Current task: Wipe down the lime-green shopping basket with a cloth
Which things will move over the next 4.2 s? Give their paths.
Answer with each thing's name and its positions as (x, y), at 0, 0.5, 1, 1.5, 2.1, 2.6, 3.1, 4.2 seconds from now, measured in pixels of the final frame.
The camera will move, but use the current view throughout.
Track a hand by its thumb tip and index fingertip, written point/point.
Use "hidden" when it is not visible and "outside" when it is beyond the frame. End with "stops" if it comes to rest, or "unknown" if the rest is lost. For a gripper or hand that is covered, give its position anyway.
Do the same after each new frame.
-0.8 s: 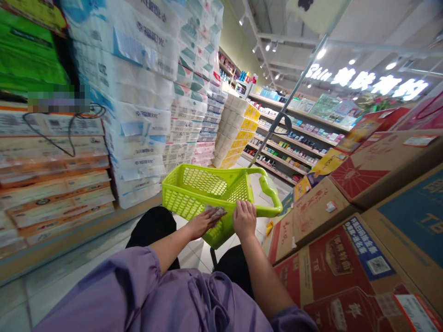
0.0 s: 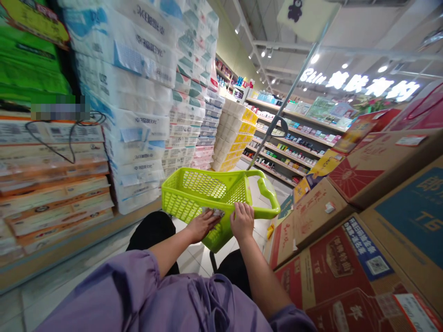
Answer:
lime-green shopping basket cart: (212, 200) (212, 200) (210, 200) (210, 202) (212, 201) (217, 191) (219, 187) (221, 192)
small whitish cloth: (215, 214) (212, 214) (217, 201) hidden hidden hidden hidden hidden
left hand: (211, 228)/(221, 222) (207, 221)/(214, 217) (214, 210)/(220, 209) (194, 201)/(198, 199) (233, 210)/(230, 206) (227, 194)/(229, 196) (231, 191)/(232, 184) (218, 188)/(211, 184)
right hand: (235, 211)/(234, 203) (234, 212)/(232, 203) (235, 214)/(233, 206) (232, 214)/(231, 205) (262, 207)/(261, 210) (243, 203)/(239, 201) (235, 203)/(232, 195) (235, 202)/(237, 193)

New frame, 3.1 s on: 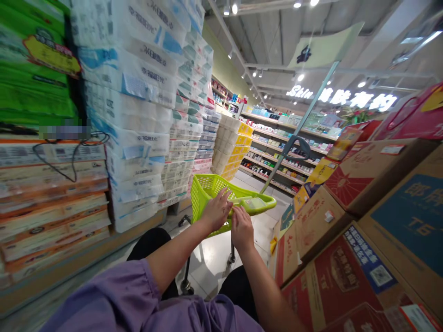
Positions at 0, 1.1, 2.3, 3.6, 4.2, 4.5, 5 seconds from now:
left hand: (231, 203)/(232, 196) (218, 201)/(211, 197) (211, 201)/(212, 199) (215, 203)/(218, 199) (233, 208)/(235, 194) (221, 190)/(220, 184) (221, 204)/(224, 199)
right hand: (235, 216)/(232, 208) (235, 214)/(236, 205) (233, 214)/(234, 205) (230, 215)/(231, 206) (233, 212)/(235, 200) (219, 214)/(220, 205) (225, 216)/(225, 205)

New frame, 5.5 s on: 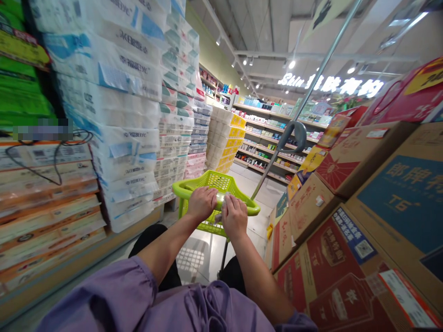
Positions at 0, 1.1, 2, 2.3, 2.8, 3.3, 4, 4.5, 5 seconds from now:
small whitish cloth: (221, 214) (251, 215) (221, 210) (214, 200) (206, 194) (211, 194) hidden hidden hidden
left hand: (216, 197)/(220, 192) (215, 195)/(218, 191) (221, 210)/(226, 198) (208, 197)/(215, 190) (198, 197)/(206, 189) (210, 205)/(216, 192) (202, 203)/(206, 197) (203, 209)/(210, 198) (200, 203)/(205, 189)
right hand: (229, 205)/(228, 197) (257, 203)/(250, 207) (228, 189)/(228, 178) (226, 200)/(224, 194) (228, 203)/(226, 196) (230, 201)/(228, 196) (228, 202)/(226, 196) (227, 202)/(226, 196) (218, 205)/(218, 197)

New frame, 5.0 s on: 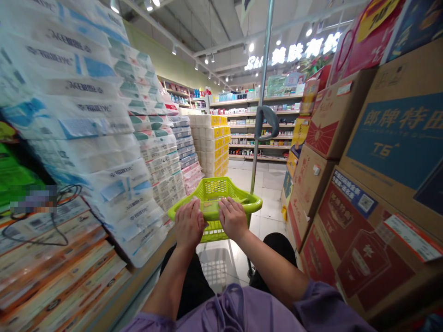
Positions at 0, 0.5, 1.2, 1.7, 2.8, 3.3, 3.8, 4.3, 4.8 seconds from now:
left hand: (202, 214)/(202, 200) (194, 223)/(197, 206) (194, 221)/(194, 204) (197, 223)/(200, 207) (194, 219)/(196, 204) (193, 221)/(195, 205) (202, 220)/(202, 202) (212, 221)/(216, 202) (213, 221)/(216, 203)
right hand: (220, 210)/(218, 203) (232, 219)/(230, 205) (232, 218)/(230, 204) (233, 217)/(230, 204) (241, 214)/(236, 203) stops

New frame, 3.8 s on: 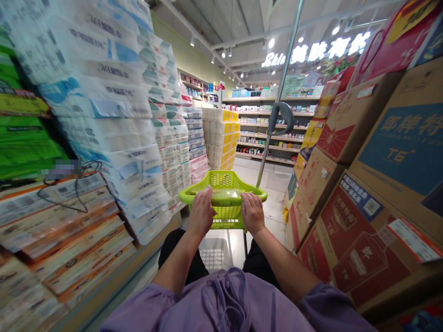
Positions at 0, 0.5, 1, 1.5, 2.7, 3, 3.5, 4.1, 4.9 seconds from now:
small whitish cloth: hidden hidden hidden (230, 210) (234, 199) (243, 201) (235, 195) (248, 202) (225, 207)
left hand: (207, 206)/(208, 188) (217, 207)/(221, 190) (217, 207)/(222, 191) (230, 204)/(228, 187) (222, 202)/(221, 191) (222, 202)/(221, 191) (223, 203)/(221, 193) (221, 203)/(220, 191) (221, 201)/(223, 192)
right hand: (244, 204)/(240, 194) (245, 204)/(241, 194) (244, 204)/(240, 194) (229, 204)/(228, 190) (230, 200)/(227, 192) (244, 196)/(243, 190) (233, 197)/(231, 190) (249, 196)/(247, 193) (224, 203)/(224, 194)

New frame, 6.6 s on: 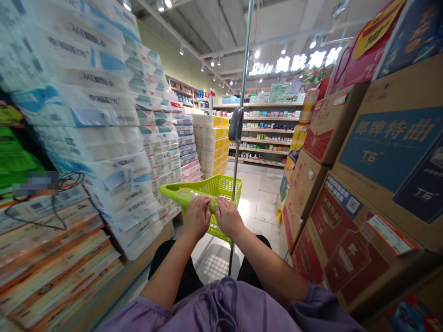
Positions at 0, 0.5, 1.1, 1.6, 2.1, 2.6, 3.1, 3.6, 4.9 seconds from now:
left hand: (209, 209)/(213, 203) (210, 210)/(215, 202) (202, 209)/(207, 197) (205, 211)/(211, 199) (204, 211)/(211, 198) (204, 210)/(211, 197) (203, 209)/(210, 197) (205, 208)/(211, 197) (224, 207)/(221, 200)
right hand: (217, 208)/(213, 200) (224, 212)/(216, 209) (225, 212)/(219, 209) (217, 218)/(213, 204) (219, 217)/(216, 202) (222, 217)/(218, 202) (220, 216)/(216, 203) (217, 214)/(213, 201) (231, 209)/(225, 200)

